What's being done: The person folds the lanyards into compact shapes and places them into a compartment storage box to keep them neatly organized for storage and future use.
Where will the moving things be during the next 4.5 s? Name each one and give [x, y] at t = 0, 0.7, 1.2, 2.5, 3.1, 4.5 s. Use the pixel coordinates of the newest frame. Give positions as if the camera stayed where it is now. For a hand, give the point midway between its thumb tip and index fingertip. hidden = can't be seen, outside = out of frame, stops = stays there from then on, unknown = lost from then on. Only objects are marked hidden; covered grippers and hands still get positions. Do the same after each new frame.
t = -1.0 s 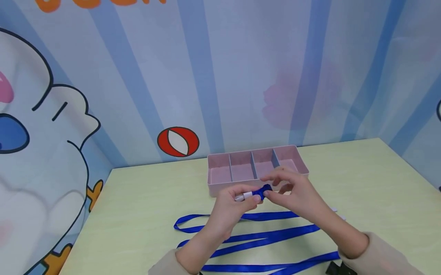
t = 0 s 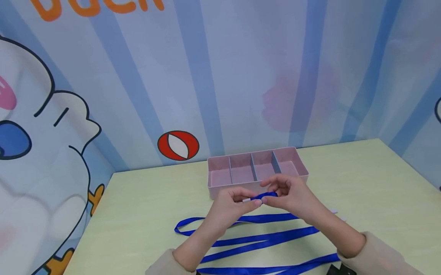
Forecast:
blue lanyard with white clip: [263, 196] [260, 197] [261, 197] [232, 179] [224, 170] [227, 168]
left hand: [257, 193] [255, 196] [255, 196] [229, 177] [223, 170] [223, 165]
right hand: [258, 189] [255, 189] [256, 190] [294, 159] stops

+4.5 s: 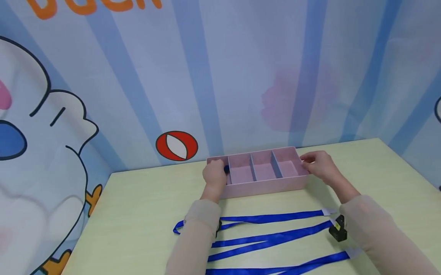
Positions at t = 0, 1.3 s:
left hand: [222, 165] [217, 156]

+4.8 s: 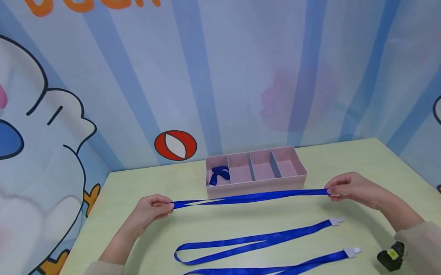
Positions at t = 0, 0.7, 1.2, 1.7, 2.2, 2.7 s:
left hand: [178, 198] [179, 195] [177, 191] [178, 185] [188, 183] [204, 181]
right hand: [318, 187] [322, 183] [323, 176] [321, 170] [313, 170] [300, 172]

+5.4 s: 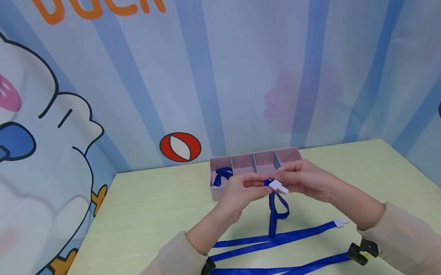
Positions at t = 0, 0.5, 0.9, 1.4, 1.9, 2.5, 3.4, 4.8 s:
blue lanyard with white clip: [276, 205] [279, 204] [277, 203] [271, 194] [270, 189] [266, 179] [264, 185] [263, 183]
left hand: [265, 180] [266, 178] [263, 176] [256, 169] [253, 165] [235, 162] [227, 172] [221, 175]
right hand: [268, 174] [265, 173] [263, 174] [264, 181] [266, 183] [281, 182] [292, 192] [296, 175]

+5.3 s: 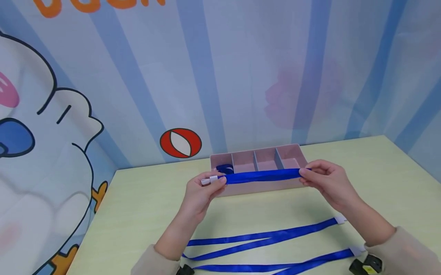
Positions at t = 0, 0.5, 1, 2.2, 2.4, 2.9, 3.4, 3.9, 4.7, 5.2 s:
blue lanyard with white clip: [262, 176] [262, 179] [263, 181] [262, 184] [262, 184] [262, 185] [264, 187] [264, 189] stops
left hand: [222, 172] [224, 175] [229, 175] [237, 175] [238, 175] [244, 176] [251, 177] [254, 178] stops
right hand: [296, 168] [292, 172] [291, 173] [286, 172] [283, 173] [276, 175] [270, 177] [263, 177] [260, 180] [259, 182]

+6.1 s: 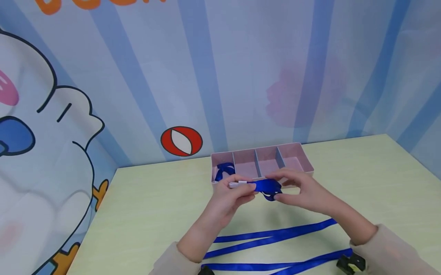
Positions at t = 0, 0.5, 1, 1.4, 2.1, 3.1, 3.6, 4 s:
blue lanyard with white clip: [266, 187] [266, 187] [271, 182] [277, 182] [273, 185] [269, 180] [268, 187] [266, 184]
right hand: [265, 182] [267, 185] [277, 171] [278, 165] [278, 177] [280, 171] [282, 182] [279, 176]

